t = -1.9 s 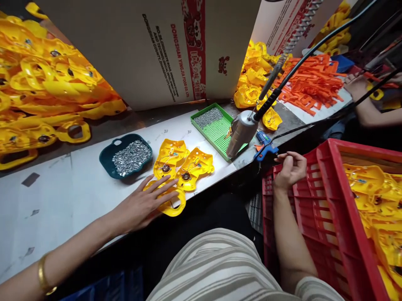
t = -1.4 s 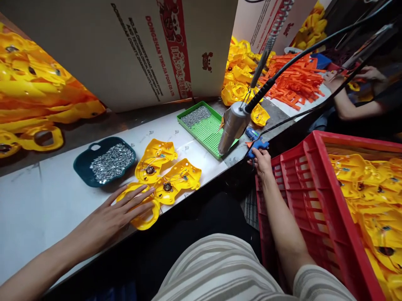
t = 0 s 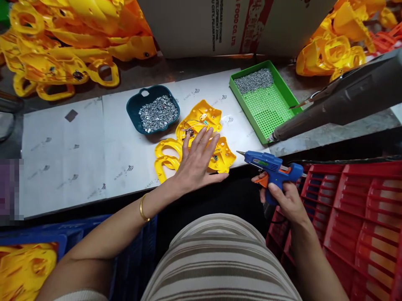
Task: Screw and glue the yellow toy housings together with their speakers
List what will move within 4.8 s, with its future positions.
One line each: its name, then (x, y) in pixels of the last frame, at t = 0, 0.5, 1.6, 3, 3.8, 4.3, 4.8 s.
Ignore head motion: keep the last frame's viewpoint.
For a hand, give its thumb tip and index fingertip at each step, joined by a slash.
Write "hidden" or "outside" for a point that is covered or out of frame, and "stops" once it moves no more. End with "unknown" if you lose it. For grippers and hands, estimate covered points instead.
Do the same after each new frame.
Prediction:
blue hot glue gun: (271, 167) (265, 165) (266, 164) (246, 122) (247, 122) (248, 121) (300, 184)
yellow toy housing with speaker: (195, 127) (195, 127) (195, 127) (190, 133) (191, 133) (191, 132) (186, 132)
right hand: (269, 184)/(257, 183) (261, 181)/(257, 190) (261, 181)/(260, 188) (241, 135)/(240, 142) (242, 136)/(243, 145) (242, 137)/(243, 145) (293, 195)/(285, 180)

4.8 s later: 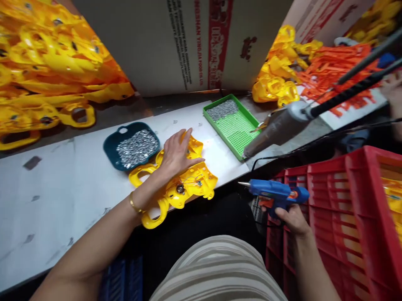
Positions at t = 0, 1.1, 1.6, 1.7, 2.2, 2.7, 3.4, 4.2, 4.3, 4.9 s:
blue hot glue gun: (276, 193) (294, 147) (290, 150) (285, 155) stops
yellow toy housing with speaker: (182, 189) (182, 189) (182, 189) (182, 189) (184, 191) (180, 195) (191, 191) (193, 191) (192, 191) (183, 208)
left hand: (202, 158)/(193, 129) (201, 154)/(191, 131) (200, 156)/(189, 132) (197, 163)/(185, 137) (193, 203)/(170, 179) (187, 204)/(170, 183) (212, 176)/(211, 172) (215, 177)/(213, 181) (215, 178)/(213, 181) (204, 194)/(206, 195)
right hand: (274, 205)/(266, 191) (287, 150)/(281, 155) (294, 154)/(295, 155) (296, 161)/(299, 160) (214, 175)/(210, 172) (177, 180)/(178, 180) (216, 174)/(215, 171) (223, 177)/(215, 172) (222, 178)/(215, 173) (207, 192)/(204, 188)

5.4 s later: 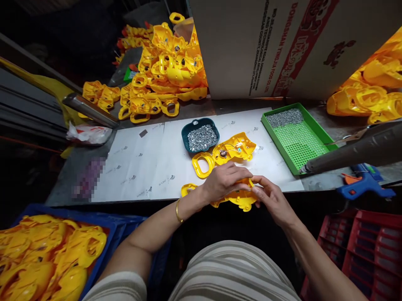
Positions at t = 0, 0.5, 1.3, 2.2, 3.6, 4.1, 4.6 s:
yellow toy housing with speaker: (223, 196) (222, 182) (222, 182) (222, 182) (222, 182) (222, 182) hidden
yellow toy housing with speaker: (226, 152) (225, 152) (230, 152) (230, 151) (228, 151) (230, 148) (219, 180)
left hand: (251, 190)/(251, 178) (224, 168)/(223, 165) (248, 142)/(249, 142) (247, 141)/(245, 143) unknown
right hand: (251, 187)/(246, 181) (234, 152)/(235, 150) (251, 141)/(249, 139) (256, 139)/(250, 138) (250, 141)/(246, 147) (249, 135)/(246, 139) (256, 161)/(244, 155)

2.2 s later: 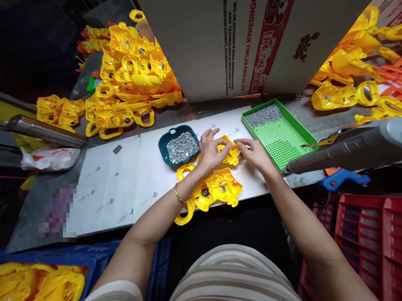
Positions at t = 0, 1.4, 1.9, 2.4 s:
yellow toy housing with speaker: (215, 156) (213, 157) (213, 155) (202, 194)
right hand: (238, 143)/(233, 142) (231, 146)/(229, 152) (228, 141)/(227, 145) (232, 177)/(223, 168)

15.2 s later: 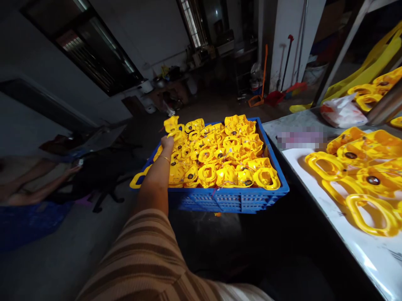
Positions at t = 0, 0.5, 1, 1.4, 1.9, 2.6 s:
yellow toy housing with speaker: hidden (192, 127) (185, 110) (368, 161) hidden outside
yellow toy housing with speaker: hidden hidden (197, 116) outside hidden hidden

